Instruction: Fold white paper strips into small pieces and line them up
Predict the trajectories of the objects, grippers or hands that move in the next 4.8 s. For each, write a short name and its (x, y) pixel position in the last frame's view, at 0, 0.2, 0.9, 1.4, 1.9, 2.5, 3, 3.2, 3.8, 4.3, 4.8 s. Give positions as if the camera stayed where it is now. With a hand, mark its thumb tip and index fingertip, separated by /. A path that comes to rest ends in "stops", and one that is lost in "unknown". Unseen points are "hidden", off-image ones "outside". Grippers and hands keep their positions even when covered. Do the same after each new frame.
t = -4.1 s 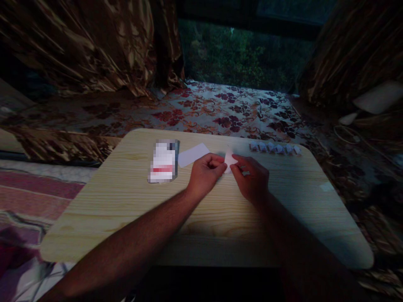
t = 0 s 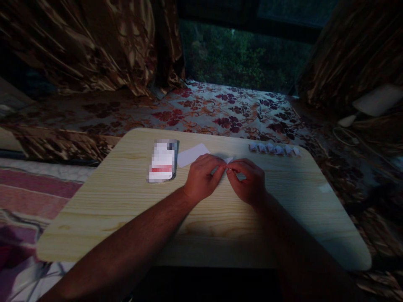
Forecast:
small folded white paper: (228, 164) (228, 163) (227, 165) (224, 169) (226, 167) (225, 167) (225, 168) (225, 170) (224, 172) stops
left hand: (225, 170)/(227, 169) (224, 168)/(226, 166) (227, 165)/(225, 163) (226, 162)/(223, 164) (228, 166)/(224, 162) (225, 163)/(221, 160) (227, 165)/(223, 162) (227, 165)/(224, 162) (227, 163)/(224, 164) stops
right hand: (231, 171)/(227, 169) (229, 171)/(227, 169) (231, 167)/(230, 167) (231, 168)/(231, 170) (231, 168)/(233, 164) (230, 167)/(229, 168) (230, 167)/(230, 171) stops

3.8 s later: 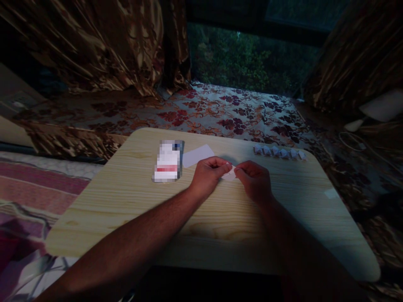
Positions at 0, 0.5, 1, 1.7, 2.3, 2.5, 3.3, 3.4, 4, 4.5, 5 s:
small folded white paper: (230, 174) (229, 175) (229, 175) (234, 179) (233, 183) (233, 183) (230, 171) (229, 171) (231, 169) (230, 167) (226, 163)
left hand: (233, 165)/(230, 166) (231, 165)/(227, 168) (230, 165)/(228, 168) (233, 176)/(228, 180) (236, 179)/(228, 184) (235, 179)/(228, 184) (230, 169)/(225, 175) (230, 168)/(224, 174) (231, 166)/(228, 173) (229, 167)/(230, 164) (225, 162)/(224, 162)
right hand: (236, 169)/(236, 173) (236, 170)/(236, 173) (236, 171)/(235, 174) (238, 172)/(238, 176) (236, 176)/(236, 179) (236, 176)/(236, 179) (236, 170)/(236, 175) (235, 170)/(237, 179) (235, 171)/(238, 181) (234, 170)/(236, 179) (243, 166)/(238, 158)

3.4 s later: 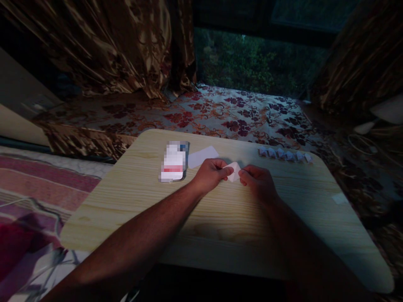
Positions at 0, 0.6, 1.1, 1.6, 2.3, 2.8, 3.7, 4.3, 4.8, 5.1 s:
left hand: (235, 169)/(229, 176) (236, 167)/(233, 174) (234, 168)/(235, 166) (230, 164)/(229, 164) (236, 169)/(234, 167) (238, 173)/(237, 168) (236, 171)/(233, 175) stops
right hand: (240, 172)/(242, 181) (240, 173)/(243, 182) (239, 171)/(241, 181) (248, 168)/(243, 159) (240, 171)/(239, 173) (241, 171)/(240, 175) (243, 170)/(242, 174) stops

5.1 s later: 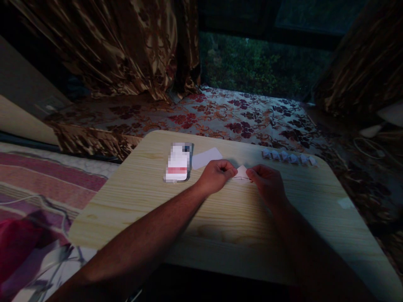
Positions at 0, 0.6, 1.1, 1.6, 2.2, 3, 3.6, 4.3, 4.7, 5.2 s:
small folded white paper: (242, 174) (238, 178) (237, 177) (235, 181) (236, 179) (240, 175) stops
left hand: (238, 171)/(236, 175) (239, 172)/(236, 176) (239, 171)/(235, 174) (239, 172)/(237, 173) (238, 168)/(237, 172) (241, 168)/(239, 170) (242, 173)/(240, 169) (246, 181)/(241, 171) (242, 174)/(236, 178) (243, 176)/(238, 178)
right hand: (247, 171)/(248, 177) (242, 175)/(243, 181) (241, 176)/(242, 179) (242, 177)/(242, 181) (243, 177)/(243, 181) (246, 174)/(246, 179) stops

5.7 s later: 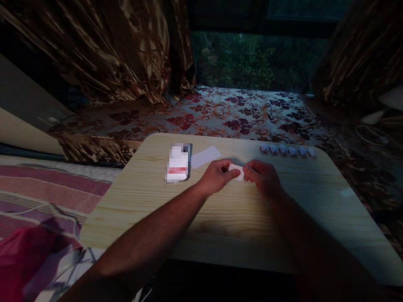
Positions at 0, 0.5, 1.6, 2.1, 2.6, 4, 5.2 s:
left hand: (241, 172)/(237, 174) (241, 173)/(237, 174) (238, 169)/(234, 164) (237, 167)/(233, 163) (237, 167)/(233, 163) (236, 166)/(235, 165) (234, 165)/(235, 161)
right hand: (244, 168)/(245, 175) (244, 168)/(246, 175) (239, 172)/(241, 176) (239, 173)/(242, 180) (237, 174)/(243, 182) (238, 175)/(244, 184) (240, 173)/(239, 172)

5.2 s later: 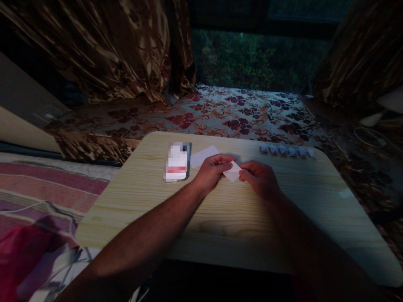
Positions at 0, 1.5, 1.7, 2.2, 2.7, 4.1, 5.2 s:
small folded white paper: (232, 171) (236, 178) (237, 178) (238, 177) stops
left hand: (234, 165)/(235, 161) (238, 173)/(238, 167) (238, 177)/(239, 167) (238, 178)/(238, 167) (239, 178)/(237, 167) (239, 178)/(237, 170) (240, 179)/(238, 172)

